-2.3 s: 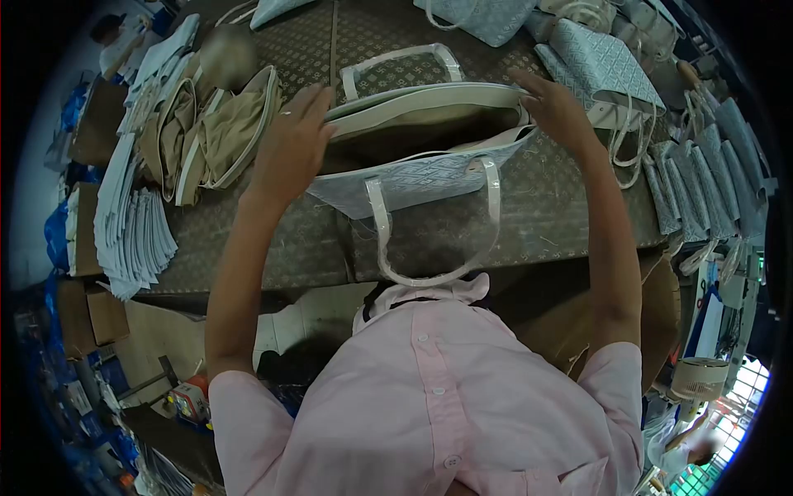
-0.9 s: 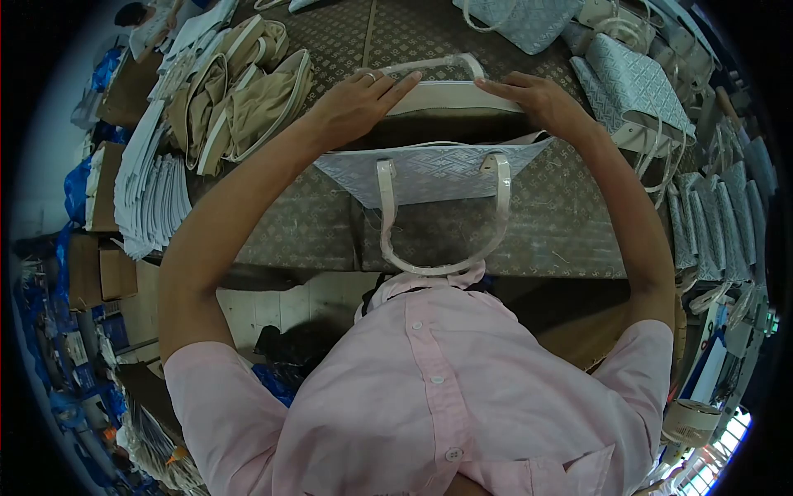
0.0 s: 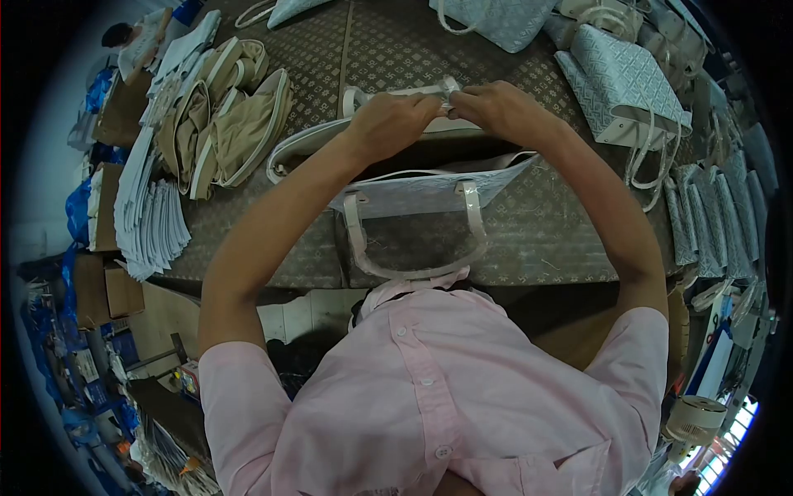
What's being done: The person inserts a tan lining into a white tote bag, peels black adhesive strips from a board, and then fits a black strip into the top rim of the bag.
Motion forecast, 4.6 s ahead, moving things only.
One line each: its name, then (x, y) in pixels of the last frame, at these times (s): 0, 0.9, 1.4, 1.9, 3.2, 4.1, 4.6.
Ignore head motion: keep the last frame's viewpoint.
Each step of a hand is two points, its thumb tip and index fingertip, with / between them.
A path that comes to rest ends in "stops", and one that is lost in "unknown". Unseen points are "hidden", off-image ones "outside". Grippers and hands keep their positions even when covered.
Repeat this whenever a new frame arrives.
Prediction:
white tote bag with tan lining: (409, 167) (388, 170) (376, 170) (381, 170) (383, 169) (411, 163) (433, 158)
left hand: (438, 118)/(428, 111) (311, 138)/(311, 132) (291, 148)/(293, 148) (301, 134)/(303, 124) (280, 150)/(282, 147) (433, 103)/(427, 94) (503, 105)/(504, 89)
right hand: (460, 117)/(452, 103) (369, 117)/(330, 107) (373, 114)/(319, 116) (328, 125)/(310, 121) (303, 139)/(297, 132) (490, 97)/(489, 88) (521, 99)/(518, 96)

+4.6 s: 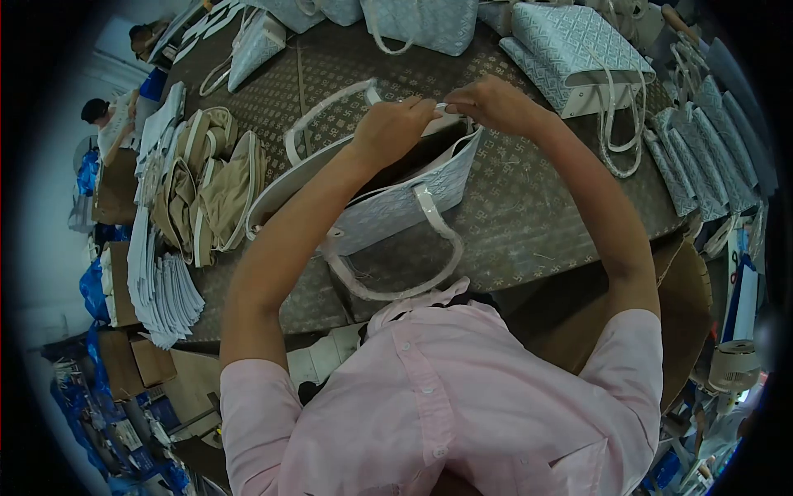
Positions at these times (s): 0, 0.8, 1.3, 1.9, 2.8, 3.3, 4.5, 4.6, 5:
white tote bag with tan lining: (384, 192) (358, 185) (308, 227) (305, 233) (303, 235) (305, 228) (312, 221) (310, 220) (304, 217)
left hand: (437, 121)/(434, 105) (262, 147)/(259, 135) (246, 253)/(246, 254) (239, 224)/(233, 214) (232, 220)/(230, 207) (233, 227)/(229, 218) (274, 176)/(276, 171) (273, 183)/(273, 173) (247, 215)/(243, 205)
right hand: (451, 109)/(450, 106) (481, 133)/(462, 128) (368, 154)/(314, 136) (294, 183)/(284, 180) (289, 173)/(284, 163) (301, 170)/(291, 162) (295, 171)/(302, 163) (295, 173)/(300, 163) (270, 190)/(277, 176)

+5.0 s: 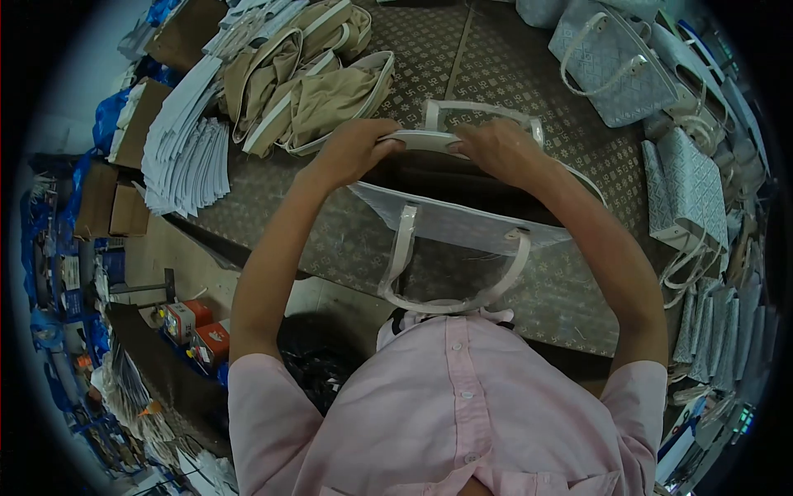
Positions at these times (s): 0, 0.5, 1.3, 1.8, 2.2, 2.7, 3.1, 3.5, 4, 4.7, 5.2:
white tote bag with tan lining: (471, 201) (456, 201) (450, 209) (454, 211) (460, 211) (479, 216) (472, 217) (486, 214) (503, 212) (477, 234) (468, 258)
left hand: (403, 151)/(400, 136) (384, 148)/(377, 140) (364, 151)/(360, 147) (362, 147)/(361, 145) (353, 153)/(366, 139) (417, 166)/(425, 140) (430, 159)/(429, 145) (436, 152)/(433, 139) (527, 165)/(545, 140) (360, 180)/(349, 185) (347, 210)/(357, 196)
right hand: (453, 148)/(464, 139) (450, 150)/(455, 122) (399, 144)/(412, 137) (379, 147)/(386, 140) (402, 128)/(393, 106) (582, 189)/(585, 175) (581, 183)/(583, 180) (593, 192)/(590, 189) (587, 194)/(583, 188) (590, 255)/(581, 253) (590, 278)/(592, 288)

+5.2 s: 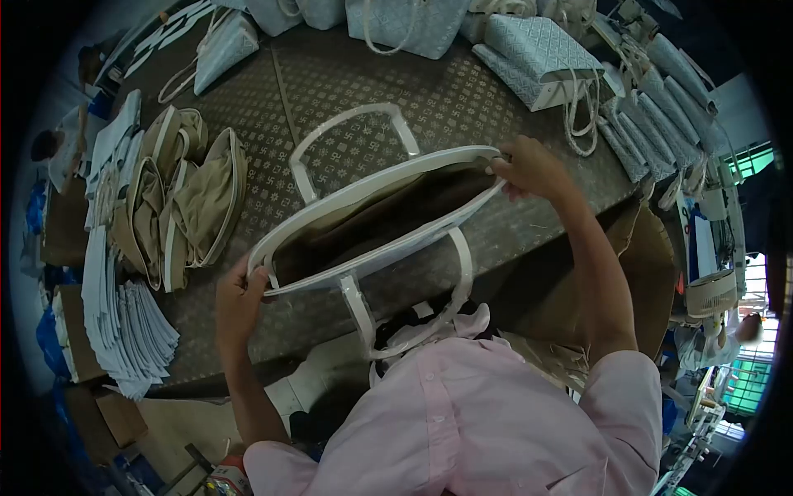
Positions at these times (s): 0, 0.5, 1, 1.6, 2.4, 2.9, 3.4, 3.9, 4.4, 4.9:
white tote bag with tan lining: (382, 229) (384, 238) (416, 216) (414, 223) (421, 217) (437, 228) (447, 228) (448, 225) (440, 211) (451, 227)
left hand: (263, 266)/(266, 252) (271, 272)/(266, 253) (303, 228)/(298, 233) (298, 243)/(287, 279) (304, 279)/(312, 267) (313, 295)/(324, 281) (283, 258)/(329, 269) (299, 293)/(325, 270) (306, 298)/(332, 267) (318, 241)/(341, 261)
right hand: (492, 167)/(502, 174) (497, 176)/(499, 189) (531, 161)/(544, 174) (531, 157)/(542, 165) (520, 181)/(517, 174) (346, 323)/(351, 304) (338, 322)/(350, 313) (340, 307)/(347, 289) (338, 312)/(337, 300) (500, 195)/(490, 169)

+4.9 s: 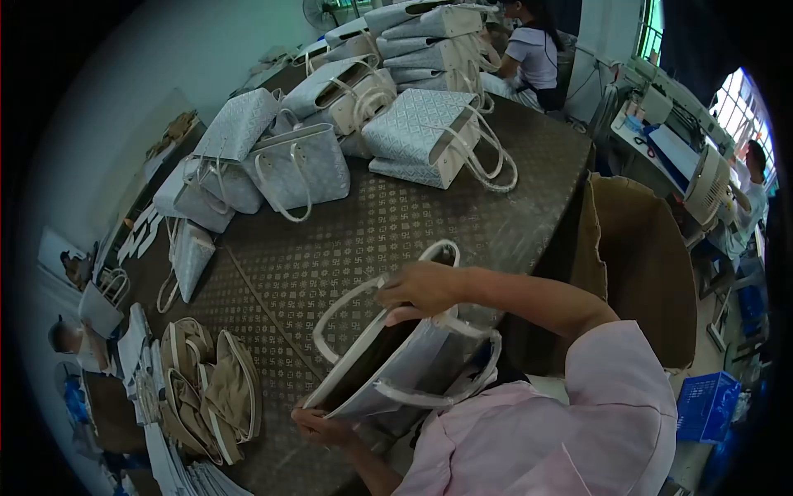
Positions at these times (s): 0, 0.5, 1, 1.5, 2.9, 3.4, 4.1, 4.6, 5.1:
white tote bag with tan lining: (396, 353) (394, 306) (423, 255) (342, 96) (423, 31) stops
white patterned tote bag: (297, 167) (297, 167) (297, 167) (297, 167) (297, 167) (294, 168) (323, 174) (343, 206) (378, 209)
white patterned tote bag: (238, 124) (238, 124) (238, 124) (238, 124) (238, 124) (238, 124) (200, 154) (313, 261) (331, 268)
left hand: (293, 412)/(318, 417) (304, 351)/(318, 351) (333, 258)/(337, 250) (322, 152)/(323, 138) (397, 319)/(388, 311) (265, 258)/(264, 260) (148, 150)/(149, 155) (349, 273)/(344, 259) (394, 296)/(372, 271)
right hand: (397, 325)/(387, 305) (470, 201)/(455, 198) (500, 177)/(485, 181) (479, 15)/(456, 19) (424, 257)/(418, 240) (319, 146)/(313, 132) (342, 160)/(344, 156) (353, 231)/(352, 222) (396, 256)/(396, 231)

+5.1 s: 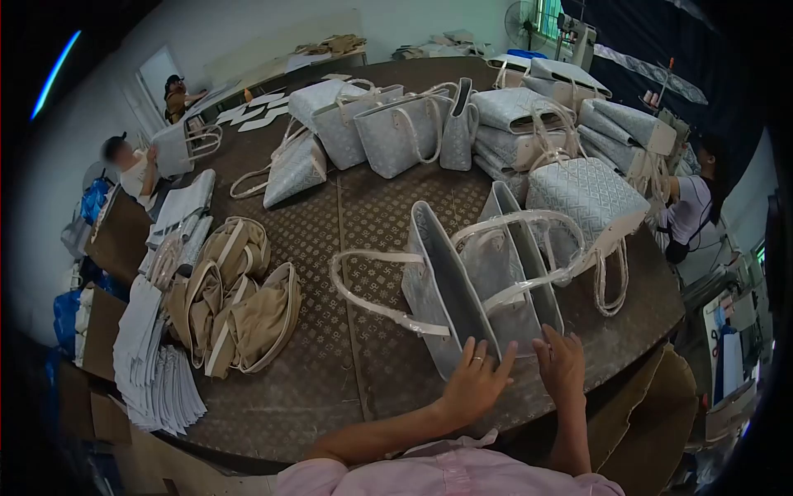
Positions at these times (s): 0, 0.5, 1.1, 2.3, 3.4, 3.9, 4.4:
white patterned tote bag: (518, 270) (506, 262) (540, 311) stops
white patterned tote bag: (444, 291) (441, 300) (452, 304) (452, 304) (452, 304) (452, 304) (485, 354)
white patterned tote bag: (401, 134) (401, 134) (401, 134) (412, 134) (405, 207) (407, 226) (407, 226)
white patterned tote bag: (458, 126) (458, 126) (458, 126) (452, 141) (451, 190) (462, 210) (462, 210)
white patterned tote bag: (349, 130) (349, 130) (349, 130) (372, 131) (353, 224) (356, 259) (344, 282)
left hand: (510, 379)/(511, 349) (483, 376)/(486, 342) (301, 262)/(297, 253) (403, 136)/(387, 150) (382, 246)/(376, 247) (397, 251)/(391, 254) (381, 282)/(364, 279)
right hand: (532, 346)/(546, 325) (492, 328)/(508, 277) (506, 198)/(505, 185) (450, 145)/(446, 141) (484, 210)/(470, 194) (588, 336)/(596, 309) (537, 411)/(544, 393)

